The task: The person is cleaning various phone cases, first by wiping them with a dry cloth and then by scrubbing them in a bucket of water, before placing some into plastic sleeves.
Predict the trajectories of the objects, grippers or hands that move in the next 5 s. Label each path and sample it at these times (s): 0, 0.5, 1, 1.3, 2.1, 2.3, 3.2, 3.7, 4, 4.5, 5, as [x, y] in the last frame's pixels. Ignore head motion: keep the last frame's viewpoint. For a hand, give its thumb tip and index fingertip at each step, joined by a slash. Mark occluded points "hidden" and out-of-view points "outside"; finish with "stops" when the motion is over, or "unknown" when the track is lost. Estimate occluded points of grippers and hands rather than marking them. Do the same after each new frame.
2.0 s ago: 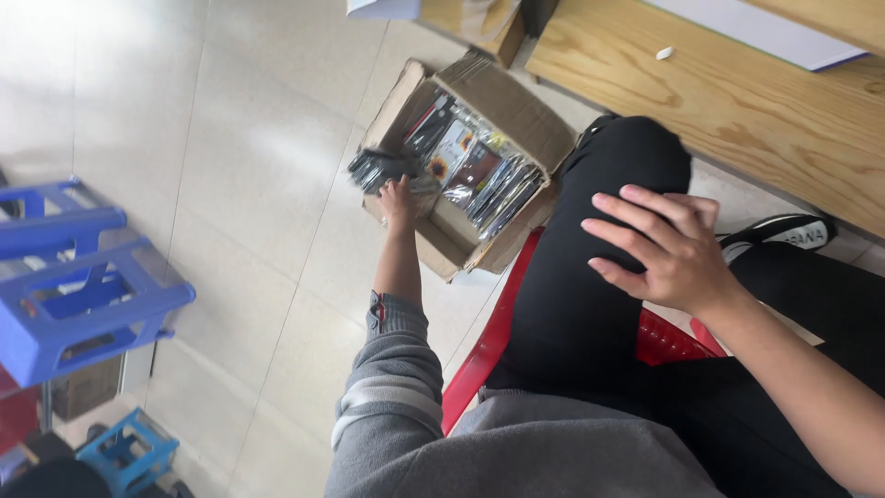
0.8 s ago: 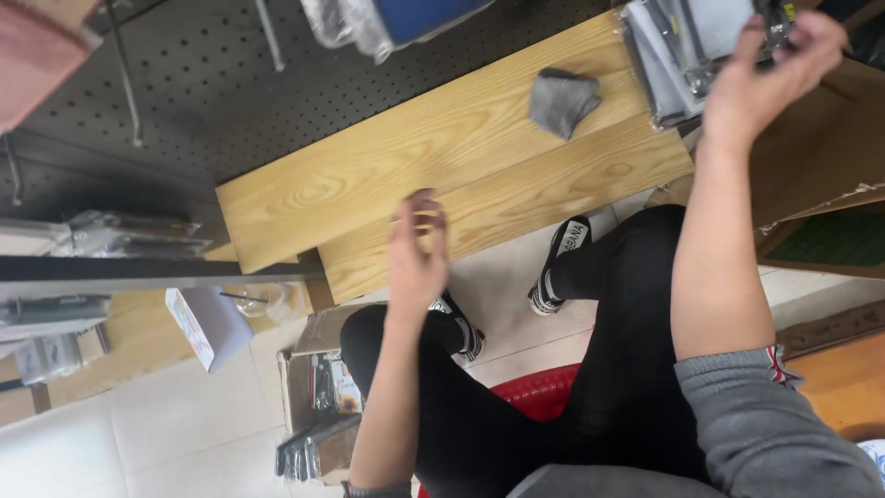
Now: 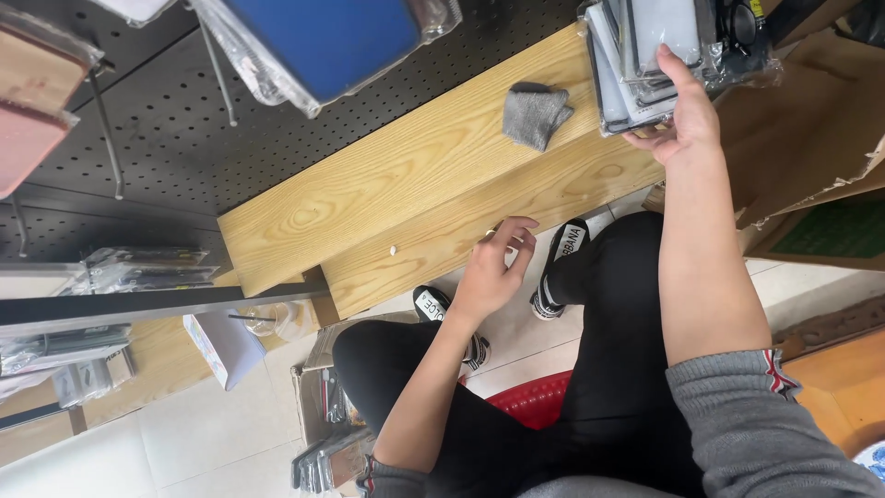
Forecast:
stack of assorted phone cases in plastic sleeves: [650, 62] [640, 65] [441, 157] [393, 178] [416, 176] [414, 175] [409, 124] [408, 145] stops
gray sleeved phone case with yellow label: hidden hidden hidden hidden [396, 124] [394, 123] [479, 193] [383, 119] [387, 129] stops
gray cleaning cloth: [535, 115] [535, 115] [535, 115] [535, 115] [535, 115] [535, 115] [535, 115] [535, 115] [518, 107] [573, 132] [667, 289]
left hand: [526, 244]/[535, 230] [506, 240]/[514, 228] [435, 201]/[411, 193] [414, 198]/[363, 198] [415, 207]/[394, 156] [402, 207]/[393, 157] [394, 176]/[368, 122] [328, 174]/[314, 161] [375, 188]/[309, 171] [318, 259]/[304, 241] [466, 260]/[451, 253]
right hand: [659, 47]/[663, 76] [656, 52]/[662, 66] [457, 175]/[486, 152] [417, 214]/[461, 156] [453, 143]/[467, 141] [468, 131]/[463, 139] [494, 147]/[504, 143] [415, 155]/[426, 96] [481, 119]/[494, 82] [577, 106]/[564, 99] [681, 281]/[690, 276]

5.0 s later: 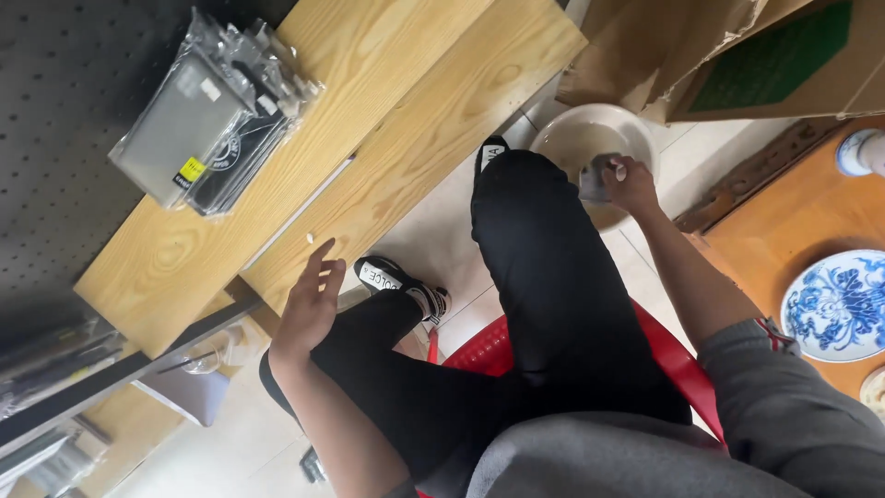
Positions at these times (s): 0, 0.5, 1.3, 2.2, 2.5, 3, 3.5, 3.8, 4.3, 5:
gray cleaning cloth: [597, 178] [597, 179] [586, 186] hidden hidden [598, 188] [627, 162] [627, 166] [621, 173] [630, 180]
left hand: [341, 257]/[334, 244] [359, 214]/[347, 209] [358, 215]/[346, 207] [366, 213]/[353, 207] [366, 213]/[354, 206] [478, 155]/[500, 131] [609, 155]/[603, 158] [609, 169]/[605, 172] [610, 176]/[607, 179] [614, 167]/[607, 171]
right hand: [606, 169]/[614, 160] [588, 219]/[581, 189] [588, 184]/[596, 193] [598, 218]/[587, 213] [596, 214]/[582, 200] [585, 176]/[586, 176] [611, 149]/[613, 176] [629, 146]/[618, 182] [647, 139]/[616, 179] [630, 161]/[636, 169]

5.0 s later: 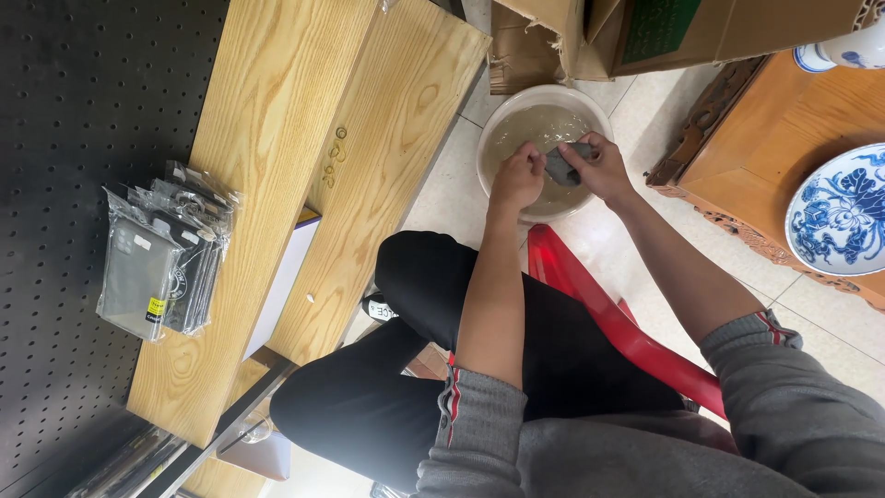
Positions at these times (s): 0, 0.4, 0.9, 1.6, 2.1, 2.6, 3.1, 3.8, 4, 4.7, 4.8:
gray cleaning cloth: [566, 163] [559, 168] [561, 149] [556, 144] [545, 150] [552, 164] [563, 191] [555, 185] [553, 183] [546, 179] [545, 175]
left hand: [541, 159]/[538, 163] [539, 149]/[528, 156] [561, 179]/[545, 153] [554, 164]/[542, 140] [555, 168]/[545, 135] [541, 182]/[545, 153] [550, 169]/[559, 165] [541, 181]/[544, 188] [545, 187]/[542, 185] [555, 188]/[543, 179] [543, 186]/[540, 178]
right hand: [558, 146]/[569, 149] [554, 176]/[569, 148] [578, 136]/[571, 139] [553, 156]/[566, 138] [546, 147]/[543, 146] [550, 168]/[556, 158] [563, 200]/[541, 190] [558, 188]/[558, 182] [556, 175]/[559, 182] [546, 161]/[538, 162] [561, 184]/[527, 155]

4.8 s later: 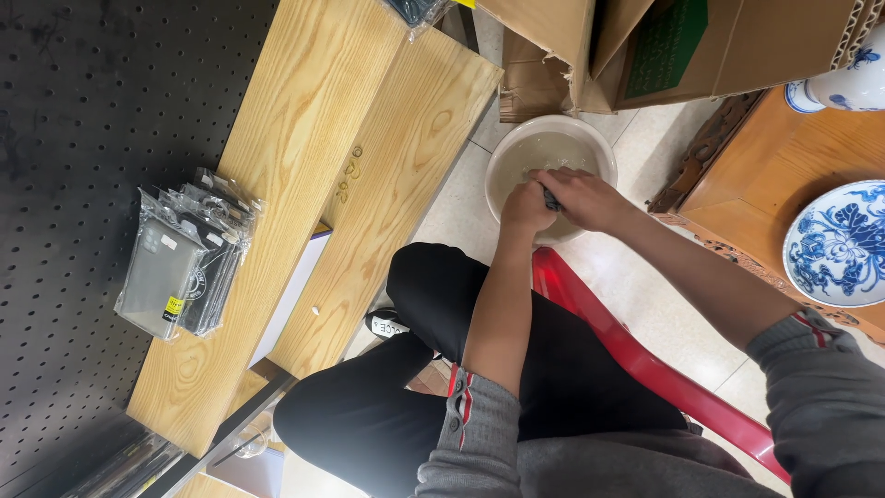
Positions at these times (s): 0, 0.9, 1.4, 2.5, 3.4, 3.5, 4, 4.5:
gray cleaning cloth: [550, 198] hidden hidden hidden [594, 190] [581, 193] hidden hidden
left hand: [549, 208]/[546, 202] [556, 179]/[562, 182] [548, 203]/[551, 205] [549, 206]/[549, 199] [571, 170]/[579, 174] [564, 176]/[570, 177] [555, 202]/[557, 201] [556, 202]/[548, 203]
right hand: [565, 207]/[534, 178] [552, 221]/[552, 202] [565, 201]/[544, 163] [561, 191]/[549, 177] [575, 221]/[558, 194] [569, 220]/[564, 200] [571, 196]/[556, 166] [566, 193]/[565, 196]

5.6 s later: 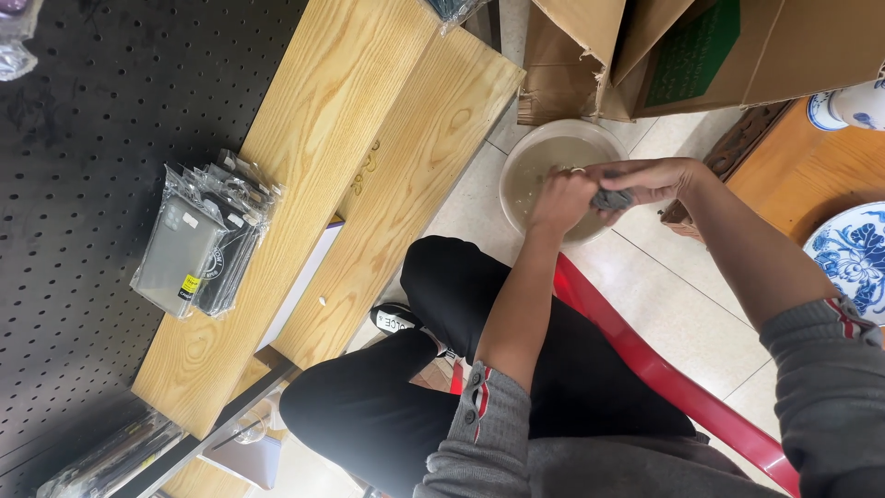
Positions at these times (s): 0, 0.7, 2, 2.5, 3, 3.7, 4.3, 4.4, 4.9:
gray cleaning cloth: [610, 199] [580, 208] hidden [573, 204] [564, 188] [537, 191] [397, 370] [400, 386] [405, 366]
left hand: [584, 189]/[585, 199] [563, 207]/[567, 197] [560, 214]/[561, 213] [555, 211]/[561, 204] [529, 182]/[511, 162] [478, 253]/[466, 234] [378, 399]/[396, 362] [388, 405]/[400, 379] [388, 377]/[388, 365]
right hand: [598, 187]/[574, 181] [575, 214]/[568, 203] [578, 208]/[570, 186] [573, 211]/[565, 186] [576, 196]/[558, 172] [548, 205]/[536, 175] [403, 393]/[384, 357] [410, 403]/[384, 378] [411, 358]/[405, 345]

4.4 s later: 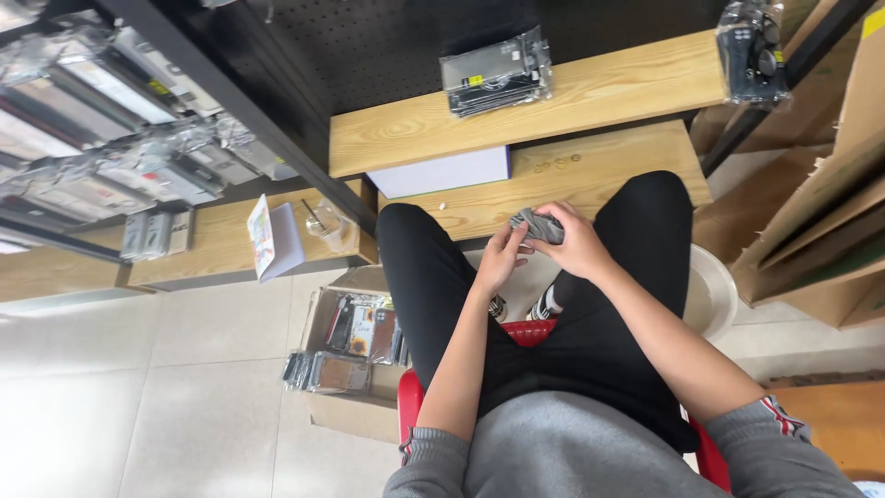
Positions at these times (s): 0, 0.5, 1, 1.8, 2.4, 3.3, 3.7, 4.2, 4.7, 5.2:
gray cleaning cloth: [536, 227] [542, 227] [542, 242] [534, 237] [548, 235] [545, 235] [543, 235] [558, 238] [553, 238] [537, 243]
left hand: [526, 223]/[531, 231] [520, 228]/[524, 224] [521, 228]/[522, 220] [522, 226]/[517, 205] [517, 226]/[515, 216] [526, 238]/[522, 219] [517, 229]/[514, 220] [542, 228]/[539, 219] [521, 222]/[521, 214] [511, 219]/[505, 218]
right hand: [529, 244]/[536, 212] [564, 216]/[567, 207] [557, 218]/[560, 204] [546, 224]/[547, 202] [563, 217]/[567, 201] [562, 234]/[562, 207] [564, 226]/[562, 216] [564, 208]/[568, 202] [571, 201]/[573, 199] [546, 243]/[547, 231]

